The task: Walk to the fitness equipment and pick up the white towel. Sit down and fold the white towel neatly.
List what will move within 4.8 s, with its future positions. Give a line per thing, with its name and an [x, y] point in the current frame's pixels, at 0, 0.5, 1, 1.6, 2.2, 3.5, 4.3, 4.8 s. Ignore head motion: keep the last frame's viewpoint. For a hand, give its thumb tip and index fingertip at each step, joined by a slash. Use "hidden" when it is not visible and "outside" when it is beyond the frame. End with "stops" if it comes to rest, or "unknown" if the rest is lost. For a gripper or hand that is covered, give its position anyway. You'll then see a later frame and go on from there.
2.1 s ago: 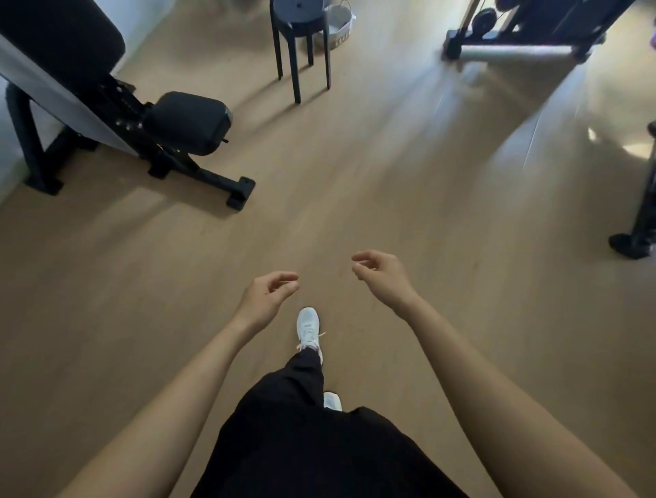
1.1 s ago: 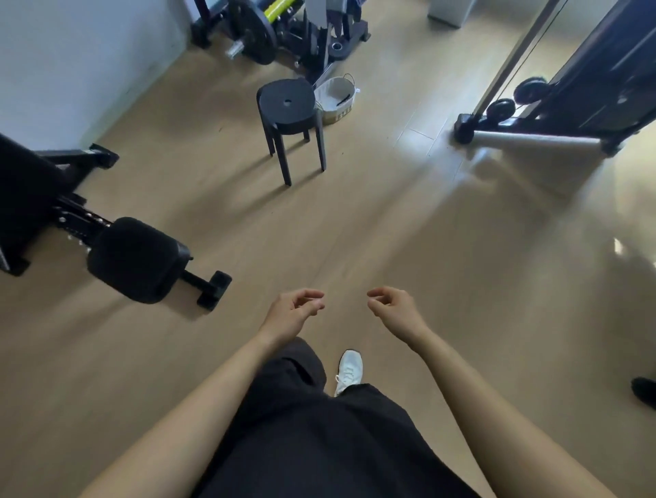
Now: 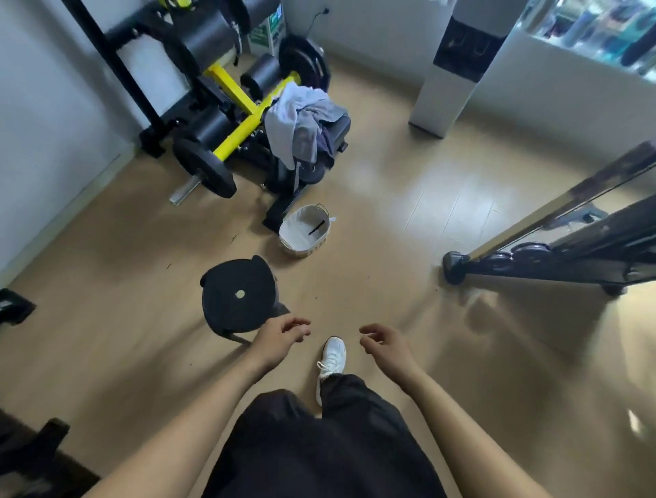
white towel: [288, 111] [288, 111] [288, 111] [294, 105] [288, 86] [191, 119] [235, 192] [235, 207]
left hand: [306, 329]/[312, 327] [306, 192]/[312, 192] [310, 102]/[313, 102] [290, 99]/[283, 106] [276, 66]/[277, 68] [176, 101]/[170, 110] [213, 172]/[215, 172] [225, 177]/[222, 183]
right hand: [363, 342]/[358, 336] [367, 190]/[363, 190] [345, 101]/[343, 104] [310, 97]/[308, 94] [302, 68]/[298, 63] [182, 94]/[185, 92] [238, 181]/[240, 173] [227, 192]/[235, 180]

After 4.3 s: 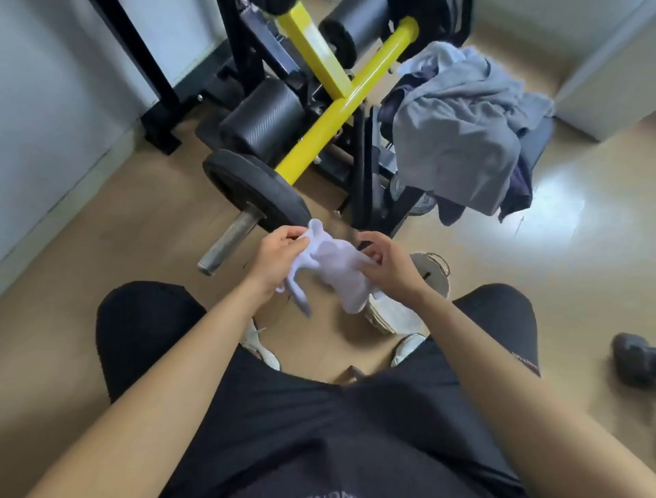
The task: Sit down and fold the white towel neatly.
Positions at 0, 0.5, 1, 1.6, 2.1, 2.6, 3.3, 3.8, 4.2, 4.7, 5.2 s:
white towel: [331, 265] [354, 329] [349, 279] [368, 242] [339, 284] [350, 299] [367, 287] [385, 319] [372, 300] [371, 306] [364, 311]
left hand: [303, 241]/[304, 236] [369, 295]/[353, 299] [387, 252]/[372, 265] [339, 214]/[334, 230] [370, 256]/[357, 275] [348, 258]/[332, 284] [341, 265]/[345, 267] [383, 305]/[390, 291] [363, 274]/[365, 275] [378, 277]/[377, 269] [376, 281]/[374, 275]
right hand: [358, 263]/[358, 241] [366, 325]/[380, 291] [373, 261]/[379, 257] [410, 226]/[404, 223] [389, 298]/[397, 267] [393, 295]/[395, 289] [414, 269]/[420, 276] [392, 295]/[392, 297] [409, 281]/[409, 274] [393, 281]/[393, 278] [385, 288]/[382, 278]

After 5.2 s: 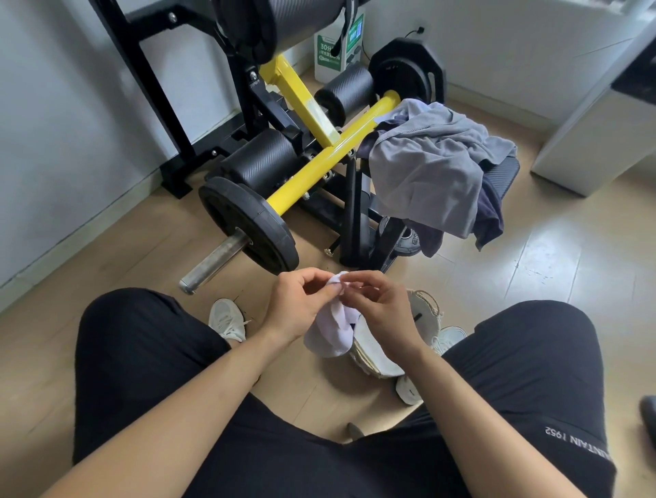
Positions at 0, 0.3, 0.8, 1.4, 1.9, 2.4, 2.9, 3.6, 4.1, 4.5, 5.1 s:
white towel: [332, 323] [329, 301] [310, 292] [304, 298] [311, 283] [306, 284] [317, 283] [334, 288] [337, 271] [336, 298] [344, 300]
left hand: [339, 283]/[337, 279] [327, 276]/[330, 274] [267, 243]/[273, 242] [251, 239]/[258, 235] [243, 241]/[249, 237] [234, 239]/[239, 234] [239, 242]/[244, 238] [253, 259]/[263, 255] [267, 246]/[273, 248] [322, 269]/[325, 266] [325, 277]/[330, 263]
right hand: [345, 288]/[343, 279] [349, 289]/[348, 287] [364, 307]/[371, 307] [367, 338]/[375, 338] [381, 294]/[390, 293] [389, 287]/[384, 287] [403, 278]/[411, 283] [412, 280]/[427, 277] [404, 255]/[408, 262] [354, 266]/[345, 269] [350, 282]/[350, 276]

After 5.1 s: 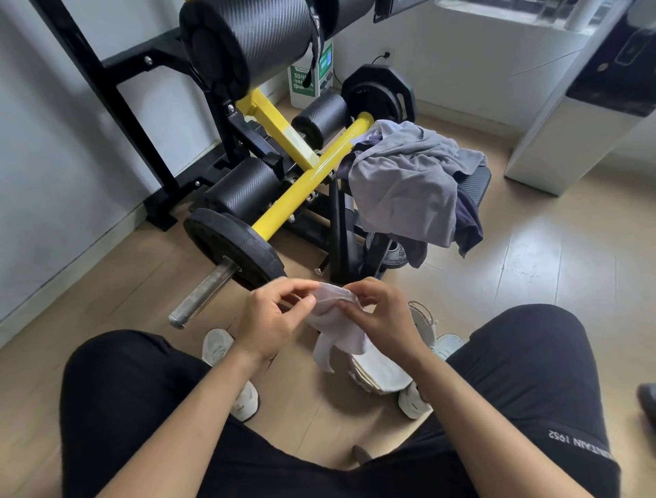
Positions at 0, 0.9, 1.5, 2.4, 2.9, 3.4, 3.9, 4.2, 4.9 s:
white towel: [335, 320] [314, 325] [359, 291] [366, 301] [363, 295] [364, 294] [356, 302] [340, 313] [346, 335]
left hand: [314, 299]/[318, 284] [320, 292]/[319, 286] [339, 343]/[328, 343] [285, 287]/[288, 280] [282, 287]/[279, 285] [309, 310]/[299, 267] [323, 315]/[304, 260] [341, 315]/[328, 264] [339, 316]/[343, 283]
right hand: [339, 301]/[339, 296] [329, 305]/[327, 285] [378, 246]/[379, 238] [449, 280]/[434, 269] [436, 285]/[431, 262] [437, 286]/[434, 261] [403, 296]/[394, 261] [344, 321]/[341, 284] [360, 322]/[354, 285]

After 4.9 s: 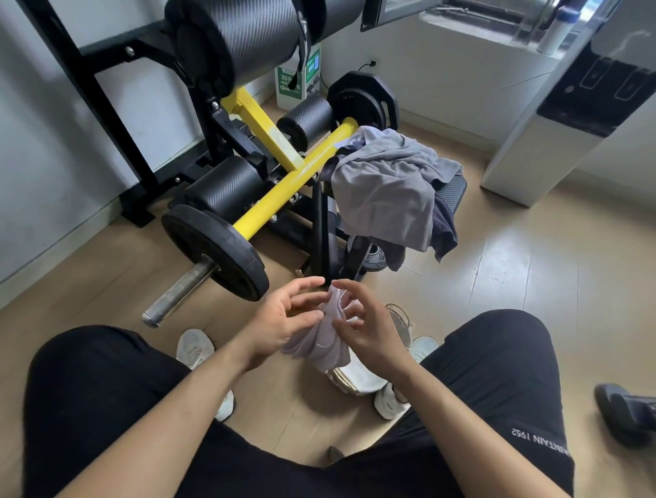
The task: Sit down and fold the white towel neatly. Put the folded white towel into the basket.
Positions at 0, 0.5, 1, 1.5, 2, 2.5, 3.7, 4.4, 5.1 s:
white towel: [323, 334] [313, 328] [329, 339] [339, 326] [320, 343] [304, 334] [334, 306] [352, 290] [332, 317]
small fabric basket with rope handles: [366, 357] [366, 357] [366, 357] [366, 357] [366, 357] [366, 357] [366, 357] [372, 334] [364, 363]
left hand: [317, 315]/[322, 283] [307, 299]/[303, 274] [323, 306]/[331, 288] [316, 297]/[312, 289] [308, 294]/[309, 289] [299, 296]/[289, 293] [330, 303]/[315, 290] [341, 335]/[340, 332] [318, 363]/[319, 360]
right hand: [337, 321]/[333, 285] [343, 317]/[335, 276] [337, 316]/[344, 289] [365, 295]/[371, 264] [344, 340]/[335, 299] [332, 336]/[323, 301] [355, 326]/[345, 294] [369, 350]/[352, 336] [346, 377]/[335, 361]

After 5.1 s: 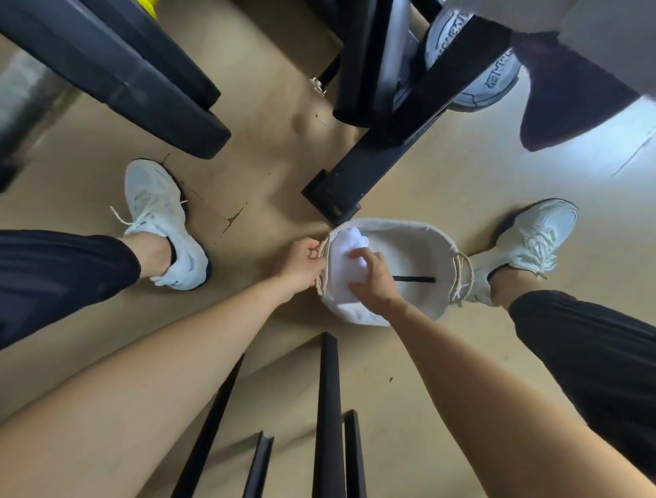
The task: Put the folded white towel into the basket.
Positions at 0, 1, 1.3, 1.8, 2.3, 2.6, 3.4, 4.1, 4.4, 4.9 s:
white towel: [346, 263] [284, 253] [301, 272] [301, 272] [301, 272] [301, 272] [305, 169] [304, 171] [305, 170] [308, 187]
small fabric basket with rope handles: [390, 272] [334, 271] [333, 277] [360, 261] [363, 191] [361, 190] [360, 182] [359, 182] [359, 184] [354, 205]
left hand: [320, 262]/[324, 254] [267, 250]/[263, 254] [271, 252]/[269, 259] [268, 219]/[265, 227] [276, 156]/[281, 143] [281, 165]/[281, 155] [268, 166]/[277, 167] [267, 168]/[276, 169] [268, 169]/[270, 161] [281, 202]/[290, 189]
right hand: [357, 285]/[348, 260] [298, 282]/[294, 248] [400, 276]/[414, 263] [454, 272]/[449, 291] [454, 221]/[440, 213] [447, 199]/[469, 174] [321, 174]/[334, 160] [303, 190]/[330, 139] [301, 189]/[332, 136] [413, 193]/[413, 214]

